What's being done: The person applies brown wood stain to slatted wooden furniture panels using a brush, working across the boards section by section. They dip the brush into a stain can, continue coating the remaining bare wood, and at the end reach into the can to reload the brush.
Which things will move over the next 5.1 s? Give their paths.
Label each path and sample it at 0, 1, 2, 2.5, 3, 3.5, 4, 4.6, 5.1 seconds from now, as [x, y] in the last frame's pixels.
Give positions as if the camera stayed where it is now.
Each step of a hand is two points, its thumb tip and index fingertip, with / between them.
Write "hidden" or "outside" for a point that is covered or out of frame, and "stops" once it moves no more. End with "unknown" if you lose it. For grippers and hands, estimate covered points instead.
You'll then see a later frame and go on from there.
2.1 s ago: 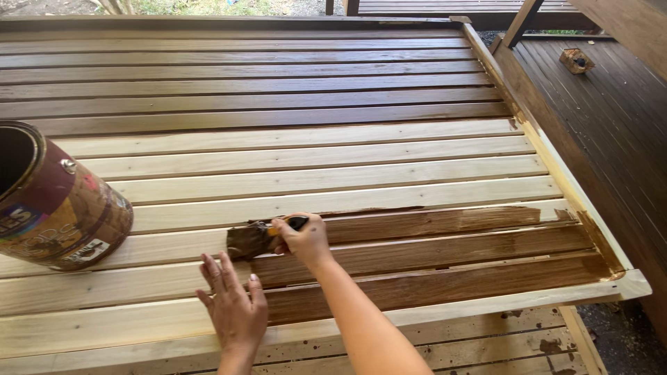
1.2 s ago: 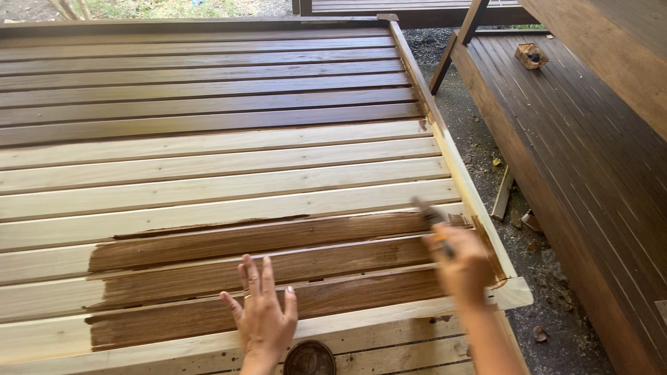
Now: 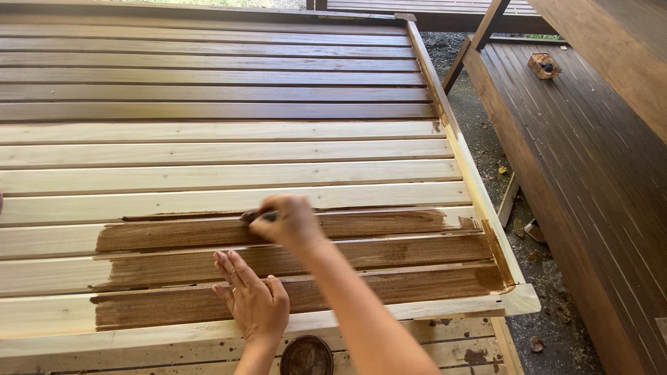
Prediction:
paintbrush with yellow and black handle: [261, 217] [446, 234] [433, 230] [454, 233] [490, 243] [491, 220] [503, 276] [498, 277] [507, 265]
left hand: [269, 276]/[225, 253] [267, 265]/[228, 239] [362, 281]/[341, 241] [362, 276]/[340, 237] [373, 274]/[350, 234] [375, 279]/[351, 238] [377, 280]/[354, 241] stops
right hand: [257, 222]/[257, 219] [438, 239]/[441, 234] [436, 245]/[439, 237] [446, 243]/[450, 235] [496, 255]/[493, 245] [503, 241]/[490, 228] [522, 292]/[504, 287] [504, 285]/[494, 284] [508, 251]/[504, 253]

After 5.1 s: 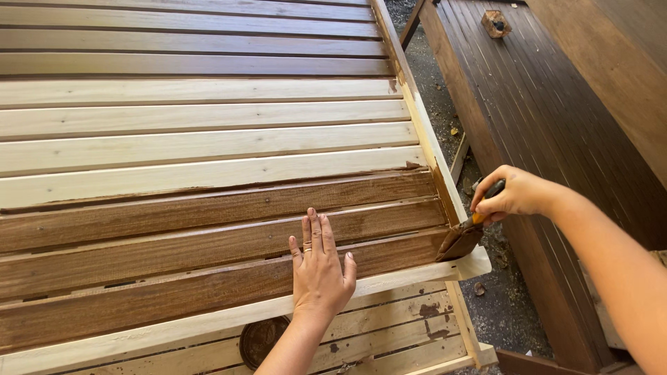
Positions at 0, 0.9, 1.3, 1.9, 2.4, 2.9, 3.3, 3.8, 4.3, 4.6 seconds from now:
paintbrush with yellow and black handle: [472, 223] [438, 221] [439, 232] [457, 218] [464, 217] [452, 224] [466, 223] [475, 240] [447, 240] [359, 250]
left hand: [346, 256]/[318, 217] [380, 263]/[354, 221] [379, 262]/[355, 219] [382, 257]/[356, 215] [385, 255]/[359, 211] [386, 255]/[359, 210] [388, 250]/[361, 208] [382, 248]/[358, 207] [257, 251]/[227, 209] [165, 252]/[132, 214]
right hand: [473, 209]/[469, 211] [419, 213]/[428, 212] [424, 233]/[436, 226] [447, 197]/[462, 203] [466, 194]/[470, 201] [438, 211]/[455, 207] [456, 200]/[474, 213] [468, 231]/[473, 231] [421, 241]/[437, 235] [322, 245]/[338, 258]

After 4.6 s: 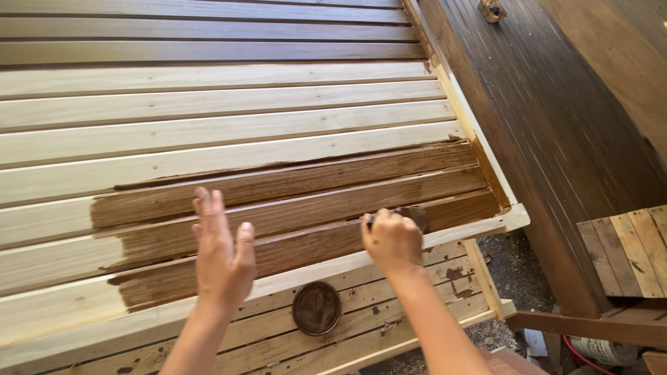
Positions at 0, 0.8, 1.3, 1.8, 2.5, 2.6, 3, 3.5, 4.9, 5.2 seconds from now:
paintbrush with yellow and black handle: [400, 218] [152, 236] [464, 176] [187, 185] [283, 159] [207, 159] [276, 146] [258, 137] [314, 163] [399, 145]
left hand: [248, 221]/[212, 190] [72, 274]/[10, 264] [219, 225]/[176, 202] [193, 234]/[137, 215] [187, 235]/[131, 216] [187, 235]/[130, 217] [185, 234]/[129, 219] [193, 236]/[137, 220] [252, 219]/[209, 194] [265, 207]/[226, 180]
right hand: [367, 215]/[380, 226] [148, 219]/[151, 225] [478, 161]/[481, 168] [187, 174]/[195, 180] [294, 154]/[295, 156] [214, 156]/[214, 158] [286, 137]/[285, 140] [266, 117]/[269, 123] [296, 172]/[299, 168] [393, 156]/[387, 147]

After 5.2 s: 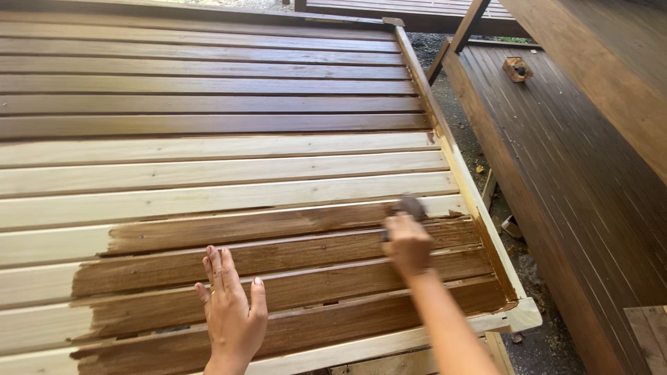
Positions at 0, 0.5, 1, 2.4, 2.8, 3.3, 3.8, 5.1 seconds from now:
paintbrush with yellow and black handle: [403, 218] [420, 222] [450, 217] [483, 218] [306, 236] [436, 200] [152, 253] [156, 240]
left hand: [255, 280]/[221, 251] [305, 254]/[275, 221] [326, 265]/[301, 231] [285, 274]/[258, 243] [244, 268]/[211, 239] [235, 275]/[203, 250] [90, 297]/[45, 281] [87, 301]/[48, 276]
right hand: [396, 229]/[391, 219] [415, 238]/[411, 226] [445, 232]/[438, 222] [479, 223]/[478, 219] [306, 252]/[298, 247] [420, 207]/[418, 210] [153, 294]/[138, 274] [175, 264]/[155, 259]

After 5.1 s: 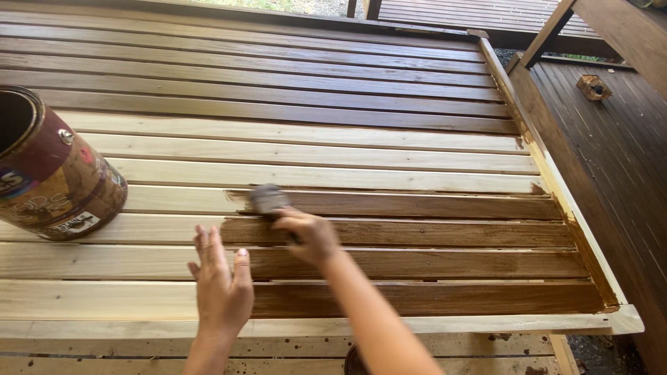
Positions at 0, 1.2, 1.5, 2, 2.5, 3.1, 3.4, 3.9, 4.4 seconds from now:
paintbrush with yellow and black handle: [277, 213] [499, 249] [468, 227] [554, 230] [559, 212] [573, 240] [607, 263] outside [654, 325]
left hand: [242, 251]/[210, 227] [350, 235]/[318, 211] [408, 240]/[378, 212] [452, 231]/[423, 204] [462, 230]/[433, 204] [467, 247]/[437, 219] [491, 256]/[462, 226] [505, 281]/[474, 248] [532, 299]/[510, 260]
right hand: [288, 236]/[276, 228] [509, 274]/[495, 257] [450, 250]/[450, 235] [561, 259]/[548, 240] [559, 240]/[559, 240] [582, 273]/[582, 275] [628, 331]/[615, 337] outside outside

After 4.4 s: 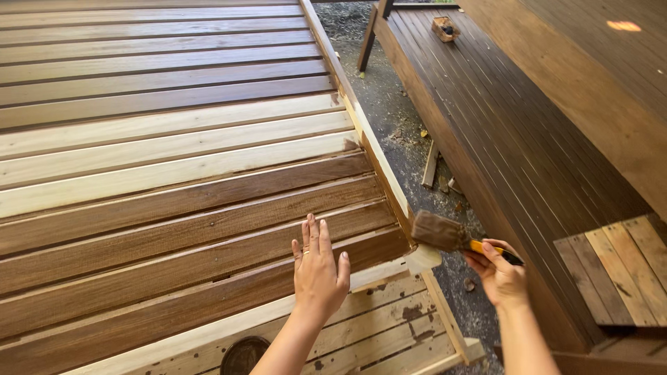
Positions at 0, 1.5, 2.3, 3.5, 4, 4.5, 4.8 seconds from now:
paintbrush with yellow and black handle: [465, 242] [422, 201] [402, 176] [350, 82] [391, 144] [339, 88] [363, 138]
left hand: [342, 255]/[319, 221] [332, 190]/[299, 174] [328, 188]/[295, 172] [312, 190]/[282, 167] [319, 182]/[288, 165] [286, 182]/[250, 165] [296, 172]/[260, 159]
right hand: [487, 246]/[485, 243] [439, 194]/[435, 197] [410, 162]/[409, 166] [363, 76]/[365, 78] [401, 138]/[400, 138] [336, 111]/[338, 114] [379, 155]/[373, 162]

